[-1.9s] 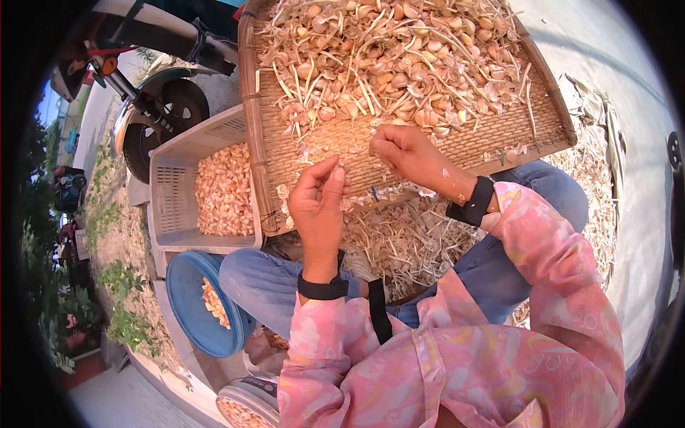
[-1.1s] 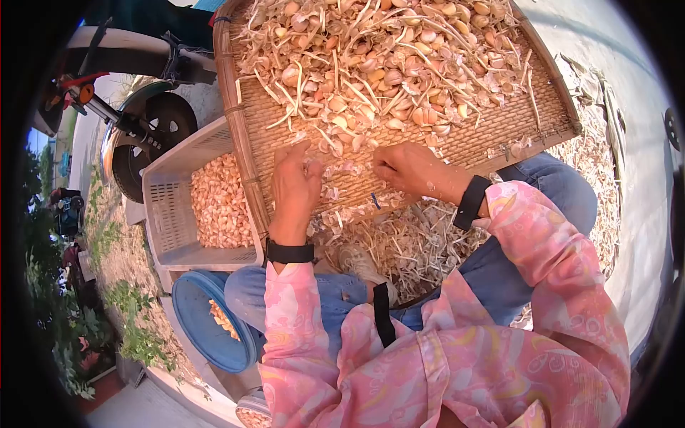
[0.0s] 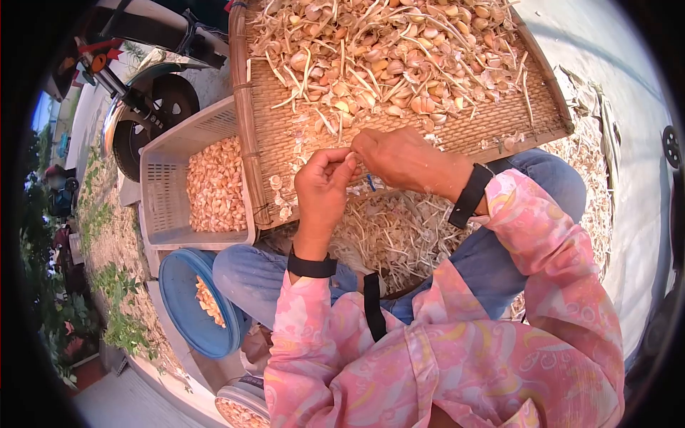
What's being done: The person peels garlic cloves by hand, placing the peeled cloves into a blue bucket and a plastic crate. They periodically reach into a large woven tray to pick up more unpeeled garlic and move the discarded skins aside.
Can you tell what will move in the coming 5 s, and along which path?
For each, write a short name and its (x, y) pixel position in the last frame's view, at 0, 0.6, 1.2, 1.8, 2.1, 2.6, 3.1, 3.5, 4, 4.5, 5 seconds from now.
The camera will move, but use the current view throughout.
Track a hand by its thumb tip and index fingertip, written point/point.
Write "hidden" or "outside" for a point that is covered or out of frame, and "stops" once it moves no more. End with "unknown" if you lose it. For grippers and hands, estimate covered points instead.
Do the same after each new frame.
pale garlic clove: hidden hidden hidden (341, 130) (353, 136) (340, 149) (341, 158) (349, 156) (347, 189) hidden hidden
pale garlic clove: hidden hidden hidden hidden hidden hidden hidden hidden (345, 118) (345, 118) (345, 141)
left hand: (353, 161)/(350, 153) (219, 194)/(211, 184) (314, 130)/(312, 121) (329, 131)/(330, 120) (345, 140)/(345, 129) (344, 147)/(343, 139) (326, 150)/(330, 140) (340, 146)/(351, 152) (335, 166)/(353, 163) (330, 131)/(330, 113) (345, 128)/(339, 124)
right hand: (366, 163)/(368, 149) (380, 164)/(388, 162) (376, 165)/(381, 163) (348, 141)/(351, 135) (351, 144)/(351, 138) (353, 155)/(349, 143) (350, 143)/(350, 137) (357, 143)/(352, 136) (352, 179)/(347, 174) (370, 132)/(368, 129) (355, 149)/(344, 122)

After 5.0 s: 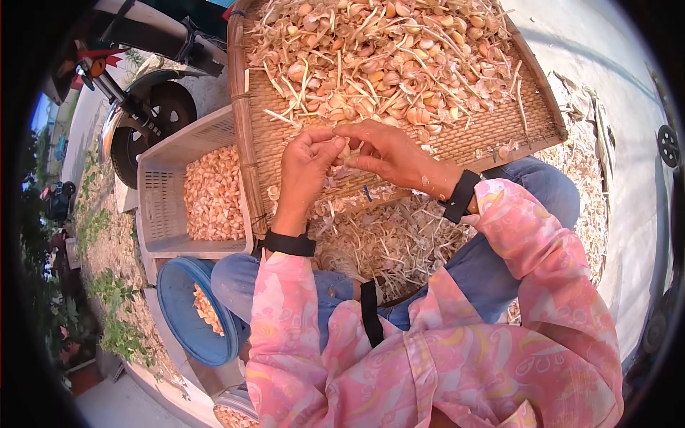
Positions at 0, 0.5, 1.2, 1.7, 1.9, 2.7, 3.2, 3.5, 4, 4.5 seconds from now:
pale garlic clove: (342, 153) (346, 169) (344, 175) (317, 202) hidden hidden hidden hidden hidden hidden
yellowish garlic clove: hidden hidden hidden hidden hidden hidden (364, 131) (351, 145) (346, 172) (332, 181)
left hand: (343, 140)/(337, 136) (343, 176)/(340, 155) (332, 164)/(344, 163) (306, 195)/(312, 188) (186, 287)/(190, 285) (323, 140)/(321, 132) (367, 122)/(362, 122) (347, 138)/(344, 130) (349, 174)/(341, 162) (340, 185)/(331, 170)
right hand: (352, 161)/(341, 135) (358, 172)/(348, 154) (353, 168)/(348, 159) (352, 159)/(351, 163) (364, 189)/(368, 186) (365, 164)/(365, 163) (375, 134)/(378, 132) (357, 142)/(350, 125) (357, 179)/(353, 167) (349, 175)/(345, 168)

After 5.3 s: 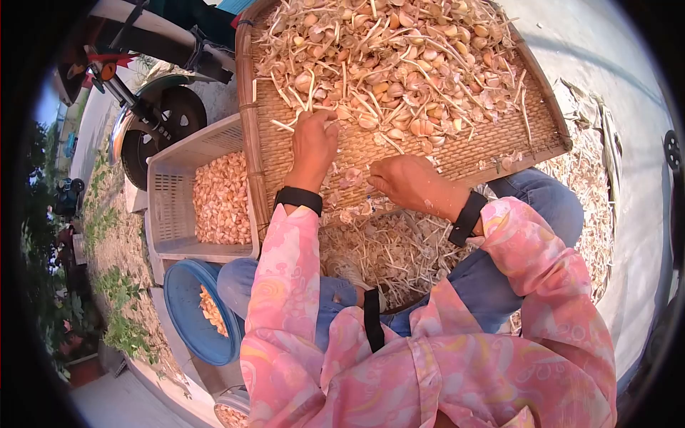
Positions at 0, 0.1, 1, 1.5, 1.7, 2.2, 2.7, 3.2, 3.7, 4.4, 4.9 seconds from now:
large round garlic clove: (303, 81) (303, 81) (303, 81) (303, 81) (303, 81) (303, 81) (303, 81) (303, 81) (304, 108) (316, 119) (305, 111)
plump garlic clove: hidden hidden hidden (361, 174) (346, 186) (306, 266) hidden hidden hidden hidden hidden
left hand: (333, 125)/(331, 117) (341, 126)/(340, 120) (321, 153)/(329, 156) (207, 300)/(204, 298) (283, 231)/(285, 216) (281, 258)/(317, 243) unknown
right hand: (374, 181)/(384, 180) (372, 180)/(381, 178) (368, 162)/(376, 162) (361, 179)/(350, 158) (348, 194)/(332, 165) (363, 164)/(352, 131) (330, 116)/(314, 97) (322, 108)/(315, 99) (308, 115)/(297, 102) (342, 154)/(344, 147) (361, 184)/(362, 173)

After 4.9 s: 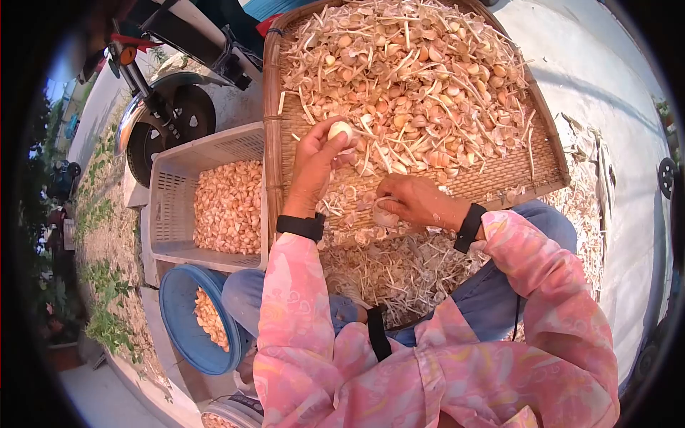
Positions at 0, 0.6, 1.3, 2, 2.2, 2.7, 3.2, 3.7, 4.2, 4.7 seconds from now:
dry garlic stem: hidden hidden (322, 179) (330, 193) (333, 197) (340, 208) (315, 211) stops
left hand: (344, 134)/(344, 122) (204, 312)/(196, 304) (321, 195)/(318, 184) (322, 184)/(313, 183) (328, 185)/(319, 185) (346, 207)/(349, 199) outside outside (228, 239)/(224, 237) (209, 218)/(205, 210)
right hand: (384, 209)/(383, 197) (389, 232)/(391, 221) (381, 218)/(384, 212) (385, 217)/(387, 213) (385, 216)/(386, 212) (387, 217)/(387, 213) (350, 170)/(344, 161) (330, 164)/(319, 156) (329, 173)/(318, 165) (324, 176)/(310, 169)

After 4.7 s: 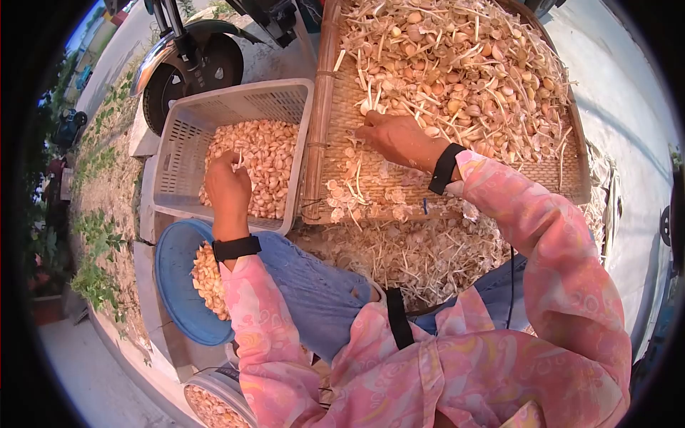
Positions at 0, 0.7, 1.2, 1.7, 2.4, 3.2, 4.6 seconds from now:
small garlic clove: hidden (412, 167) (427, 184) (421, 175) (417, 198) hidden hidden
left hand: (237, 167)/(234, 157) (415, 171)/(409, 153) (431, 188)/(430, 174) (422, 177)/(417, 170) (414, 203)/(415, 189) (402, 144)/(395, 134) outside
right hand: (376, 142)/(362, 133) (418, 169)/(421, 163) (434, 170)/(437, 191) (425, 184)/(411, 174) (442, 179)/(424, 172) (632, 352)/(618, 361) (394, 129)/(391, 123)

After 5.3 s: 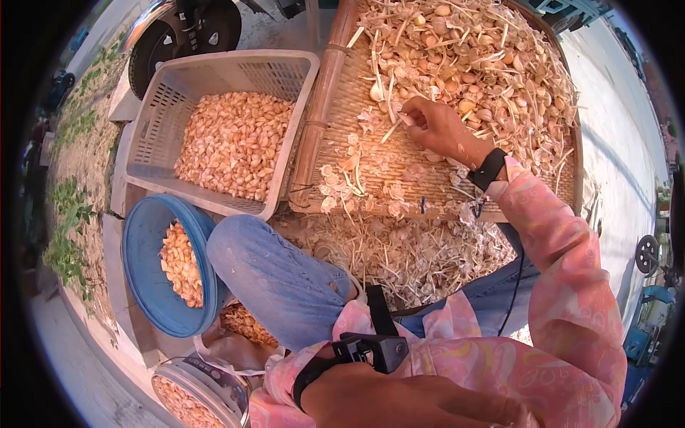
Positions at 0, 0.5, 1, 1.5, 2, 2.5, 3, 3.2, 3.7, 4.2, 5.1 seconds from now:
plump garlic clove: hidden (369, 196) (409, 223) hidden hidden hidden hidden hidden hidden hidden hidden
tan garlic clove: (408, 119) (418, 126) (437, 153) (463, 155) (481, 166) (445, 168) (461, 187) (452, 194) (450, 195) (368, 200) hidden
right hand: (416, 127)/(409, 114) (428, 126)/(417, 116) (449, 155)/(437, 142) (472, 160)/(459, 142) (493, 171)/(475, 148) (450, 176)/(445, 161) (455, 193)/(459, 177) (458, 205)/(462, 180) (456, 207)/(453, 185) (440, 208)/(436, 189) (425, 215)/(424, 217)

